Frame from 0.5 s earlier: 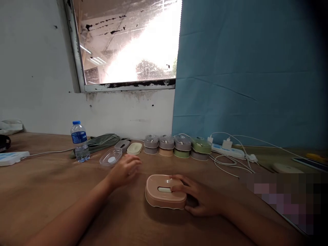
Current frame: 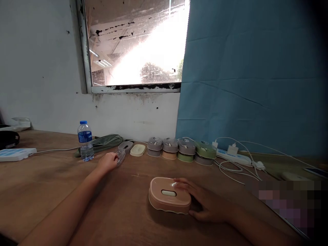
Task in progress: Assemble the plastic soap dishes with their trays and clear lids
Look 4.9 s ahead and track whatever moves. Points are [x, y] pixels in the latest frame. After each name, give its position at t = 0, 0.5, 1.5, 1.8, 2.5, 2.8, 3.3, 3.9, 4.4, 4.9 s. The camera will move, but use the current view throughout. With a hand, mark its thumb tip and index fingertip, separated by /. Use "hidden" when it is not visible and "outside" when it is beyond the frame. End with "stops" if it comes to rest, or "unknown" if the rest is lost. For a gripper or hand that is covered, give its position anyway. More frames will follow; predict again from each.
pink soap dish body: [169, 195] [169, 194] [164, 195] [166, 195] [175, 186] [173, 179] [136, 155] [139, 147] [142, 148] [142, 148]
cream soap dish tray: [169, 194] [169, 193] [164, 193] [166, 193] [175, 185] [173, 178] hidden hidden hidden hidden
cream soap dish tray: [137, 150] [137, 150] [137, 150] [137, 150] [137, 156] [131, 182] [118, 180] [120, 181] [173, 184] [176, 195]
clear lid with round sticker: [118, 157] [160, 165] [165, 187] [166, 188] [175, 180] [173, 173] [137, 151] [139, 144] [142, 145] [142, 145]
left hand: [117, 159]/[119, 160] [143, 158]/[145, 159] [151, 200]/[158, 178] [148, 207]/[159, 181] [139, 165]/[141, 162] [126, 193]/[129, 192] [119, 194]/[119, 192] [120, 195]/[123, 192] [159, 189]/[165, 188] [129, 153]/[127, 148]
right hand: [193, 211]/[175, 186] [188, 201]/[181, 177] [184, 208]/[172, 181] [185, 210]/[173, 185] [185, 204]/[181, 182] [185, 195]/[175, 173] [137, 163]/[135, 155] [136, 156]/[134, 150] [195, 205]/[180, 195] [199, 215]/[186, 210]

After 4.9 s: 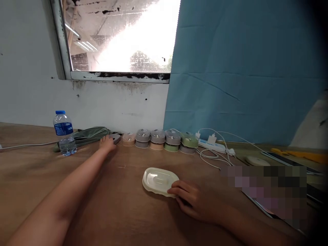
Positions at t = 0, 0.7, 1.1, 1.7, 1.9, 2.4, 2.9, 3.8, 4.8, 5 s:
gray soap dish body: [115, 139] [135, 137] [157, 184] [156, 185] [156, 185] [156, 191] [155, 195] [155, 188] [157, 184] [157, 183]
cream soap dish tray: [160, 182] [159, 187] [159, 191] [158, 187] [157, 187] [158, 192] [157, 195] [157, 188] [158, 183] [157, 183]
clear lid with round sticker: [99, 153] [99, 153] [99, 153] [101, 154] [106, 153] [149, 160] [157, 181] [157, 181] [158, 176] [157, 176]
left hand: [115, 145]/[114, 141] [130, 147]/[129, 143] [144, 195]/[151, 188] [100, 159]/[100, 152] [99, 161]/[101, 161] [135, 155]/[137, 149] [144, 170]/[146, 169] [140, 205]/[153, 176] [141, 196]/[151, 171] [142, 197]/[150, 171]
right hand: [180, 198]/[169, 194] [182, 201]/[169, 183] [182, 201]/[165, 185] [181, 202]/[166, 186] [181, 202]/[166, 186] [183, 194]/[168, 174] [182, 202]/[166, 179] stops

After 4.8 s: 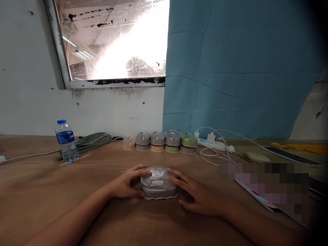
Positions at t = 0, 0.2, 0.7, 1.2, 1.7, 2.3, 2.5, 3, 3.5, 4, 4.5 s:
gray soap dish body: [159, 186] [159, 185] [161, 191] [162, 191] [163, 189] [163, 190] [163, 190] [163, 190] [163, 190] [142, 157] [130, 136]
cream soap dish tray: [158, 184] [158, 184] [161, 190] [162, 190] [163, 188] [162, 189] [163, 188] [163, 188] [163, 189] [143, 157] hidden
clear lid with round sticker: [158, 178] [158, 177] [161, 183] [162, 183] [163, 181] [163, 182] [163, 182] [163, 182] [163, 182] [141, 153] [129, 132]
left hand: [144, 199]/[152, 174] [144, 199]/[151, 173] [145, 207]/[153, 174] [146, 207]/[153, 173] [150, 208]/[154, 172] [150, 208]/[156, 172] [149, 207]/[155, 172] [148, 208]/[154, 173] [148, 209]/[154, 172] [135, 172]/[131, 150] [132, 140]/[123, 132]
right hand: [183, 202]/[166, 179] [182, 201]/[166, 178] [179, 205]/[166, 180] [179, 202]/[167, 180] [177, 198]/[168, 177] [177, 204]/[166, 174] [178, 205]/[167, 175] [180, 205]/[167, 175] [178, 205]/[168, 168] [178, 205]/[172, 166] [179, 206]/[168, 184]

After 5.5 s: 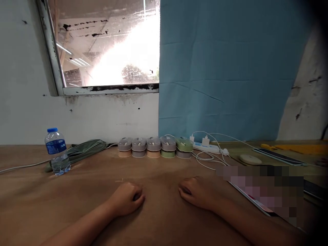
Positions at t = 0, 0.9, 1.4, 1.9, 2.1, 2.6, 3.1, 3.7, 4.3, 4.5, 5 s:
gray soap dish body: [125, 146] [125, 146] [126, 144] [116, 156] [134, 178] [152, 193] [151, 194] [153, 202] [158, 201] [158, 195] [154, 182]
cream soap dish tray: hidden hidden hidden hidden hidden [152, 193] [152, 196] [154, 200] [159, 199] [159, 195] [161, 200]
clear lid with round sticker: [125, 142] [125, 142] [126, 140] [115, 152] [132, 172] [152, 185] [151, 184] [131, 175] [126, 178] stops
left hand: [143, 195]/[135, 201] [142, 193]/[136, 201] [130, 148]/[121, 139] [121, 162]/[110, 153] [132, 188]/[126, 168] [153, 207]/[146, 180] [151, 200]/[143, 181] [122, 164]/[124, 173] [155, 229]/[162, 205] [160, 221]/[165, 202] [151, 188]/[153, 184]
right hand: [182, 189]/[187, 196] [181, 186]/[189, 195] [181, 186]/[187, 195] [181, 186]/[187, 195] [182, 188]/[184, 193] [179, 201]/[166, 194] [179, 205]/[162, 192] [177, 205]/[164, 200] [178, 204]/[168, 195] [179, 202]/[173, 195] [179, 194]/[175, 195]

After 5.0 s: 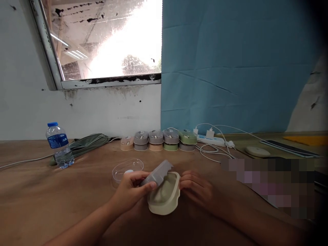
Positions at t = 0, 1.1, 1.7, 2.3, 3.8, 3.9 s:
pink soap dish body: [127, 144] [127, 144] [127, 144] [127, 144] [166, 190] [175, 191]
gray soap dish body: [157, 176] hidden [112, 145] stops
cream soap dish tray: [165, 193] [169, 197] [168, 199] [168, 199] [186, 165] [183, 168]
clear lid with round sticker: [127, 140] [127, 140] [127, 140] [127, 140] [162, 180] [174, 183]
clear lid with round sticker: [128, 170] [128, 170] [118, 174] [100, 162] stops
right hand: [183, 187]/[179, 188] [184, 193]/[178, 194] [184, 193]/[178, 194] [184, 192]/[179, 195] [193, 171]/[191, 167] [193, 171]/[191, 167]

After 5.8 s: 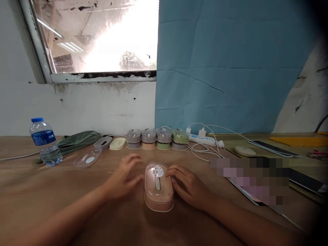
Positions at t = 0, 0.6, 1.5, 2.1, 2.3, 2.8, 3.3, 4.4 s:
pink soap dish body: [159, 189] [151, 190] [152, 187] [152, 187] [152, 187] [152, 187] [152, 187] [150, 188]
cream soap dish tray: [158, 184] [152, 184] [152, 183] [152, 183] [152, 183] [152, 183] [152, 183] [149, 184]
clear lid with round sticker: [158, 180] [149, 176] [131, 163] [83, 150] [86, 154] [88, 157] [89, 157] [81, 158]
left hand: [139, 173]/[141, 161] [141, 183]/[141, 172] [126, 168]/[124, 172] [83, 150]/[82, 154] [85, 155]/[82, 159] [88, 160]/[87, 163] [90, 159]/[89, 162] [151, 207]/[156, 201]
right hand: [174, 181]/[165, 178] [172, 193]/[164, 185] [171, 195]/[161, 194] [172, 195]/[161, 193] [171, 194]/[161, 193] [172, 195]/[161, 193] [172, 194]/[161, 193] [169, 199]/[163, 195]

